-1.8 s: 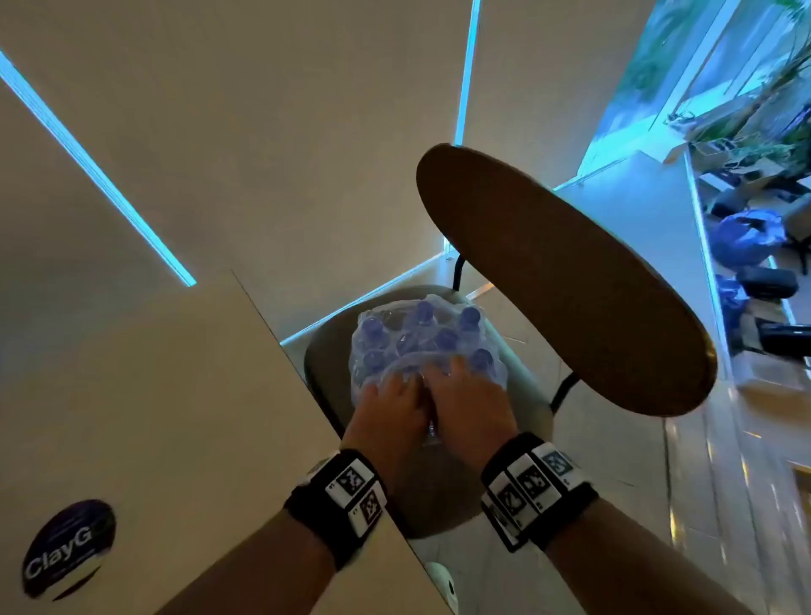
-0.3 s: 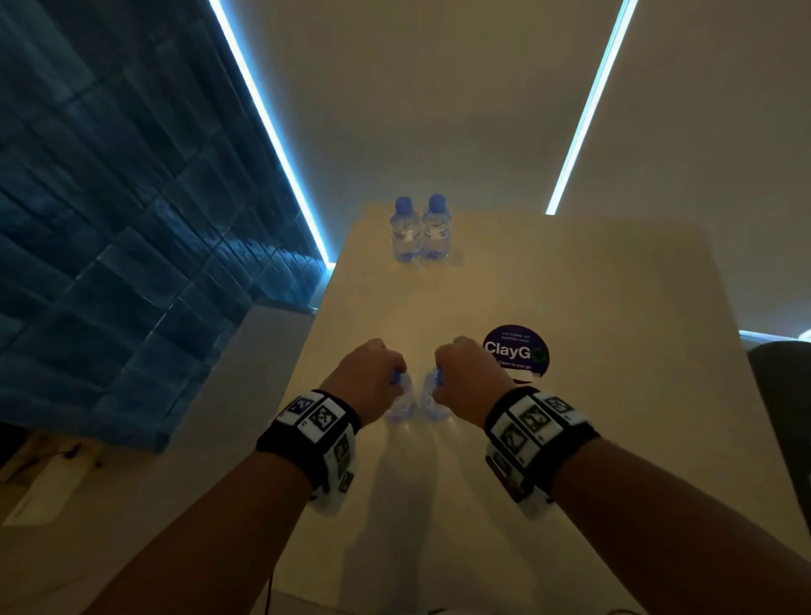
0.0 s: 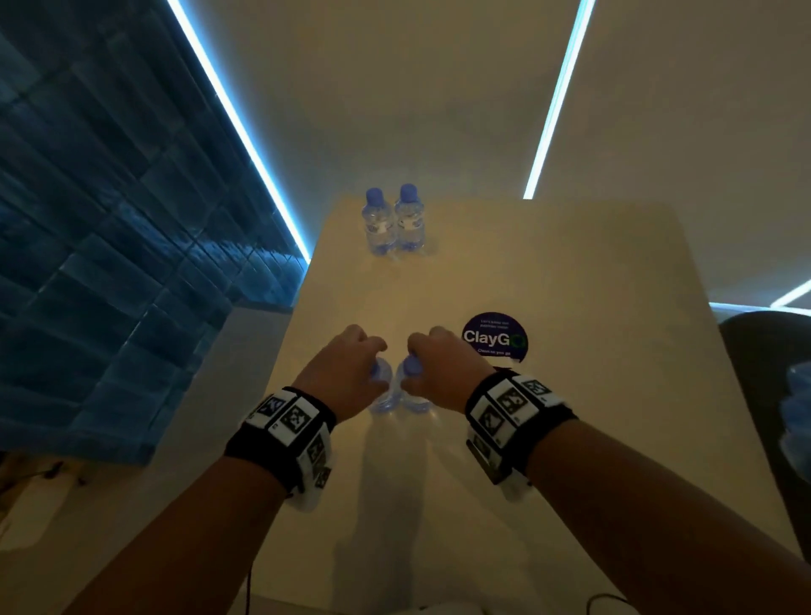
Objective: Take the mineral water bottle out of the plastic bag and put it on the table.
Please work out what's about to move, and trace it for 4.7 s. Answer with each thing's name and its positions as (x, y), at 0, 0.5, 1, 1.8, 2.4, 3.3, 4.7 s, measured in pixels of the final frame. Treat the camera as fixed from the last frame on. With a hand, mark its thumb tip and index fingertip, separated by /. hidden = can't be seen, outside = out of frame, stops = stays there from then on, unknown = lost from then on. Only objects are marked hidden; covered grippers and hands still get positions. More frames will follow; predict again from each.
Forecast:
blue-capped water bottle: (381, 384) (365, 377) stops
blue-capped water bottle: hidden hidden hidden hidden outside (477, 395) hidden
blue-capped water bottle: hidden hidden outside outside outside (507, 397) hidden
left hand: (384, 381)/(385, 351) outside outside outside (808, 488)/(789, 470) (477, 369)/(462, 362) outside
right hand: (407, 381)/(415, 356) outside outside outside outside (509, 384)/(506, 361) outside

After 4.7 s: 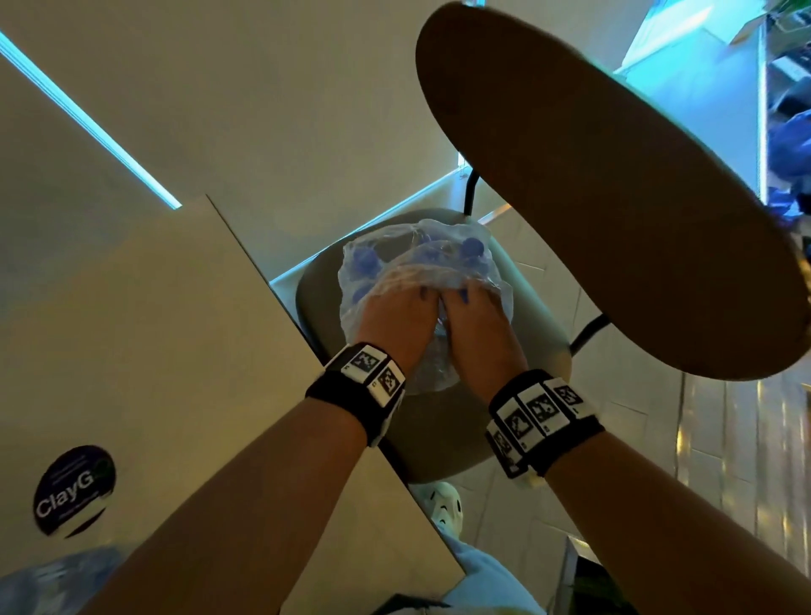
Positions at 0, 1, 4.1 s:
left hand: (430, 303)/(429, 288) outside (269, 562)/(251, 537)
right hand: (453, 321)/(449, 297) outside (290, 563)/(300, 528)

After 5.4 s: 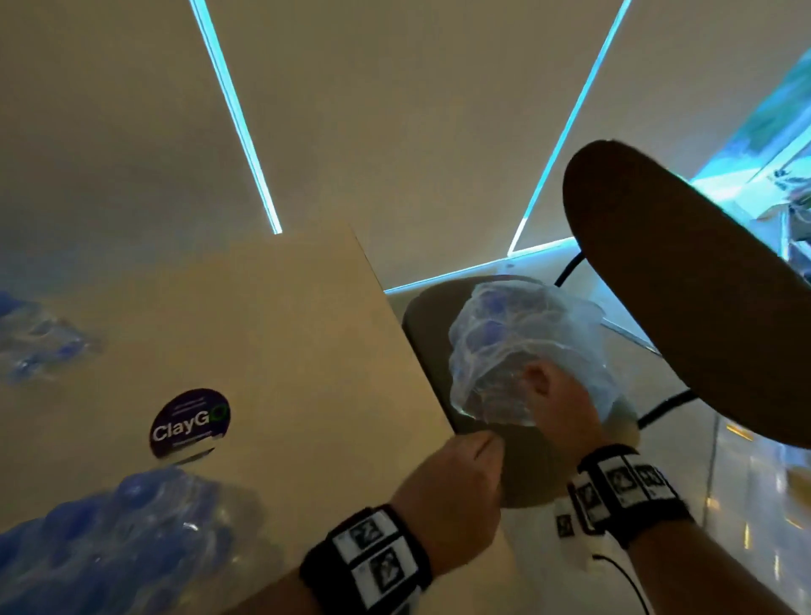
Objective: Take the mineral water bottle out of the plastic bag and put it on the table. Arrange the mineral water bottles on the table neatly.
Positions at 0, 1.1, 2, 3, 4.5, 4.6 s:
blue-capped water bottle: outside outside outside outside (70, 315) (67, 315)
blue-capped water bottle: (26, 555) (26, 555) (26, 555) (2, 563) (120, 311) (116, 311)
blue-capped water bottle: hidden hidden (244, 502) hidden (236, 469) (236, 469)
blue-capped water bottle: hidden (535, 379) (280, 522) hidden (229, 516) (229, 516)
left hand: (492, 484)/(498, 440) (511, 409)/(512, 398) (220, 510)/(232, 507) outside (52, 288)/(46, 284) (45, 291)/(42, 285)
right hand: (524, 382)/(523, 377) (541, 394)/(538, 376) (277, 517)/(277, 509) outside (86, 292)/(89, 281) (82, 293)/(86, 280)

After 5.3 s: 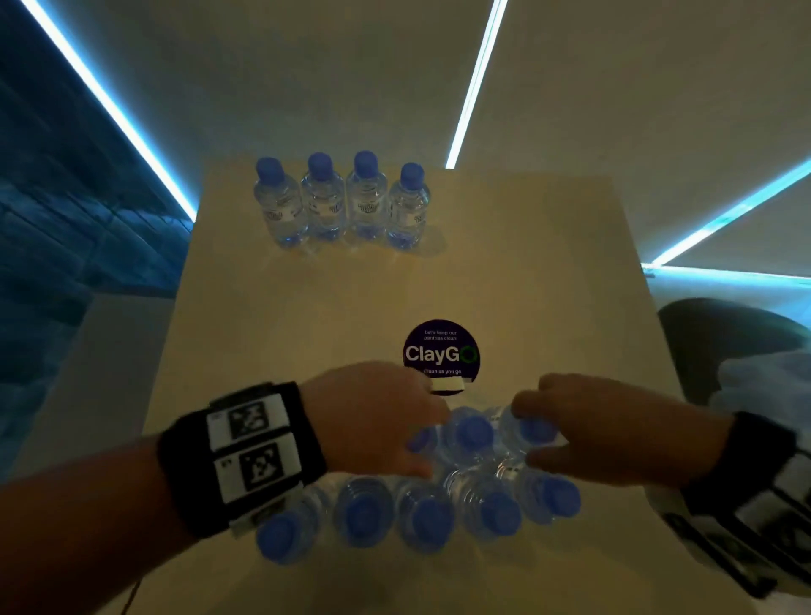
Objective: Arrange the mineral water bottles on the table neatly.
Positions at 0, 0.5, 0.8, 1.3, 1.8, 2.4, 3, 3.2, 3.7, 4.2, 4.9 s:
blue-capped water bottle: (424, 441) (393, 362) (318, 255) (282, 239) (276, 231) stops
blue-capped water bottle: (469, 436) (469, 436) (469, 436) (469, 436) (469, 436) (448, 400) (376, 248) (375, 243) (375, 226) stops
blue-capped water bottle: (426, 515) (426, 515) (426, 515) (426, 515) (426, 515) (426, 515) (426, 515) (426, 515) (426, 515) (434, 510) (501, 258)
blue-capped water bottle: (487, 503) (487, 503) (487, 503) (487, 503) (487, 503) (487, 503) (487, 503) (487, 503) (487, 503) (475, 502) (530, 264)
blue-capped water bottle: (527, 430) (510, 358) (404, 275) (324, 234) stops
blue-capped water bottle: (545, 493) (545, 493) (545, 493) (545, 493) (545, 493) (526, 393) (420, 248) (417, 241) (429, 246) stops
left hand: (434, 468)/(426, 427) (394, 343)/(384, 345) (313, 237)/(304, 239) (282, 218)/(267, 205) (432, 398)/(433, 359) (453, 378)/(451, 376) (386, 215)/(379, 213) (387, 219)/(368, 214) (480, 537)/(453, 485) (441, 521)/(449, 512) (511, 215)/(510, 216)
right hand: (524, 461)/(512, 420) (528, 342)/(528, 338) (406, 243)/(413, 247) (313, 199)/(315, 201) (480, 398)/(467, 362) (535, 390)/(536, 384) (424, 225)/(425, 221) (413, 219)/(424, 210) (496, 457)/(482, 425) (485, 532)/(484, 510) (557, 242)/(547, 239)

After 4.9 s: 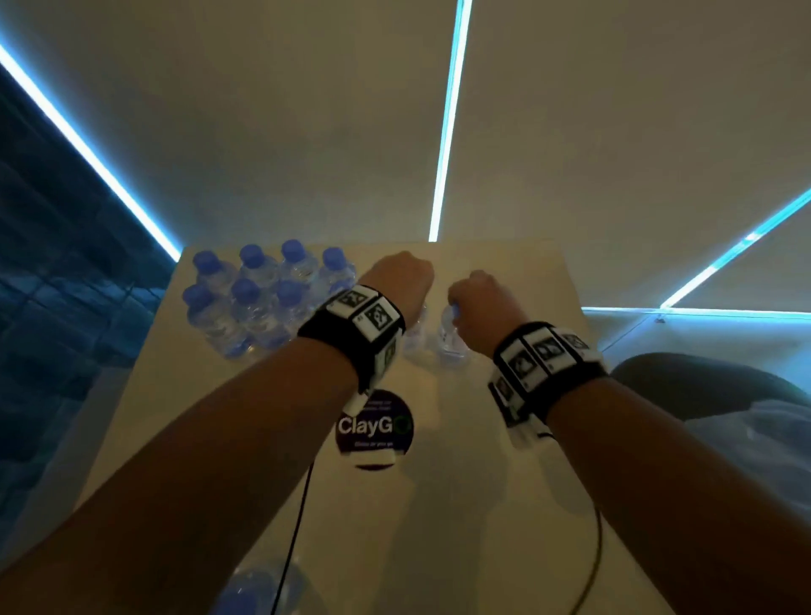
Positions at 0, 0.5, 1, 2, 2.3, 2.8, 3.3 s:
blue-capped water bottle: (247, 593) (247, 593) (247, 593) (345, 423) (385, 344) (390, 326) (387, 330)
blue-capped water bottle: (249, 600) (249, 600) (249, 600) (430, 439) (447, 355) (438, 326) (424, 319)
blue-capped water bottle: (413, 330) (394, 295) (389, 276) stops
blue-capped water bottle: (452, 332) (432, 294) (434, 282) stops
left hand: (409, 292)/(410, 292) (388, 266)/(395, 257) (147, 504)/(184, 432) (335, 431)/(328, 408) (395, 335)/(380, 327) (394, 300)/(394, 293) (402, 315)/(410, 263)
right hand: (465, 312)/(459, 309) (436, 271)/(434, 264) (332, 517)/(325, 463) (439, 439)/(437, 436) (454, 338)/(452, 340) (447, 302)/(454, 271) (418, 301)/(432, 242)

